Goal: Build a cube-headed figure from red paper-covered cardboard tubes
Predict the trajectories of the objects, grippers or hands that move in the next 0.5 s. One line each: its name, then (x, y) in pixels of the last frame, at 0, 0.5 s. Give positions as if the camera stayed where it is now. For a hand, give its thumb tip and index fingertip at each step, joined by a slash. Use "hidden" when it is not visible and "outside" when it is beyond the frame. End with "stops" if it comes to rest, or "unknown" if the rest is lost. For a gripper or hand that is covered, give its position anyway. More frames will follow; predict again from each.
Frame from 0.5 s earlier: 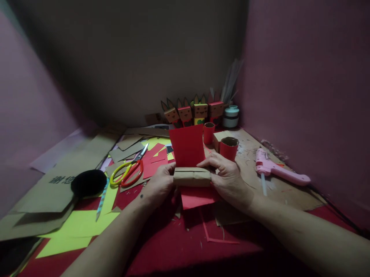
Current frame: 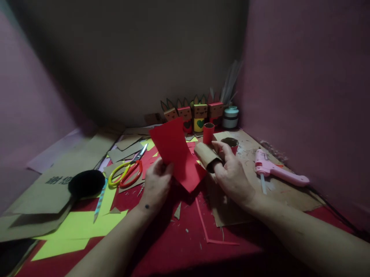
brown cardboard tube: (208, 156) (187, 165)
left hand: (181, 162)/(179, 160) (187, 168)/(187, 160)
right hand: (212, 162)/(209, 144) (198, 171)/(192, 156)

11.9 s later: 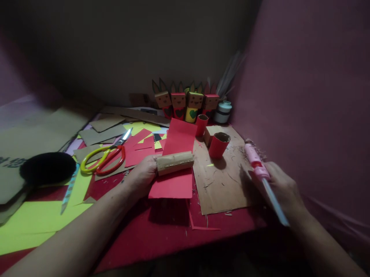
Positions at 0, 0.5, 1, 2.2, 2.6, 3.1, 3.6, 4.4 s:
red paper sheet: hidden (178, 149) hidden (174, 149) (175, 153) (175, 153) (176, 158) (176, 158)
brown cardboard tube: hidden (174, 162) (174, 165) (180, 134) (180, 135) (178, 136) stops
pink hot glue gun: (257, 163) (248, 154) (257, 170) stops
right hand: (250, 175)/(250, 172) (241, 169)/(233, 164) (192, 175)/(181, 169) (191, 143)/(185, 142) (193, 144)/(189, 144) (190, 147)/(187, 141) (188, 149)/(182, 140) (189, 149)/(183, 155)

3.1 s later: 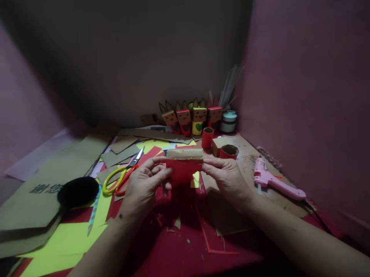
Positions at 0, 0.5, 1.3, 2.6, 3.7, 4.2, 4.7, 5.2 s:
red paper sheet: (184, 172) (186, 177) (185, 177) (186, 180) (184, 187) (190, 185) (188, 179) (183, 174)
brown cardboard tube: (185, 155) (182, 156) (183, 156) (184, 161) (182, 167) (190, 165) (184, 162) (179, 156)
left hand: (176, 168)/(169, 161) (176, 170)/(175, 164) (173, 169)/(174, 163) (176, 170)/(176, 172) (180, 176)/(182, 166) (183, 179)/(189, 167) (177, 173)/(181, 166) (171, 167)/(173, 160)
right hand: (198, 166)/(194, 159) (196, 167)/(190, 159) (196, 168)/(192, 173) (197, 169)/(194, 173) (187, 177)/(179, 163) (186, 176)/(180, 163) (196, 169)/(189, 162) (191, 164)/(184, 160)

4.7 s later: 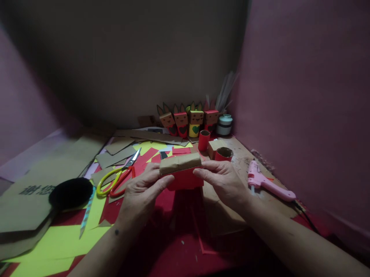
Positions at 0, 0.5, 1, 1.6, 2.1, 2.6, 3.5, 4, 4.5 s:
red paper sheet: (184, 180) (179, 175) (182, 168) (183, 141) (181, 161) (180, 163) (180, 167) (179, 172) (181, 180)
brown cardboard tube: (180, 163) (176, 157) (183, 147) (184, 155) (181, 153) hidden hidden hidden hidden
left hand: (174, 174)/(177, 167) (168, 168)/(169, 161) (178, 160)/(180, 155) (181, 167)/(183, 160) (180, 167)/(181, 164) (182, 169)/(180, 169) (180, 171)/(181, 168) (179, 172)/(180, 164) (181, 175)/(182, 162)
right hand: (192, 170)/(185, 163) (187, 165)/(180, 161) (194, 156)/(190, 151) (194, 161)/(192, 165) (190, 168)/(184, 162) (188, 171)/(183, 163) (189, 172)/(183, 169) stops

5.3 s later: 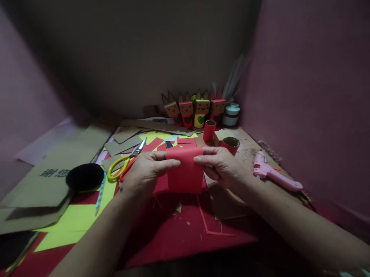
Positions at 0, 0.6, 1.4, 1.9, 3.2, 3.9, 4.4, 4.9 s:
red paper sheet: (185, 168) (185, 166) (186, 168) (184, 165) (188, 166) (187, 164) (181, 161) (181, 165)
left hand: (186, 163)/(187, 153) (183, 159)/(184, 154) (186, 162)/(185, 156) (184, 160)/(182, 159) (192, 166)/(190, 156) (188, 164)/(186, 155) (177, 162)/(179, 153) (175, 166)/(174, 163)
right hand: (192, 161)/(192, 160) (194, 167)/(185, 157) (193, 164)/(191, 162) (191, 164)/(185, 161) (195, 164)/(190, 154) (195, 164)/(193, 161) (204, 160)/(199, 158) (207, 159)/(207, 146)

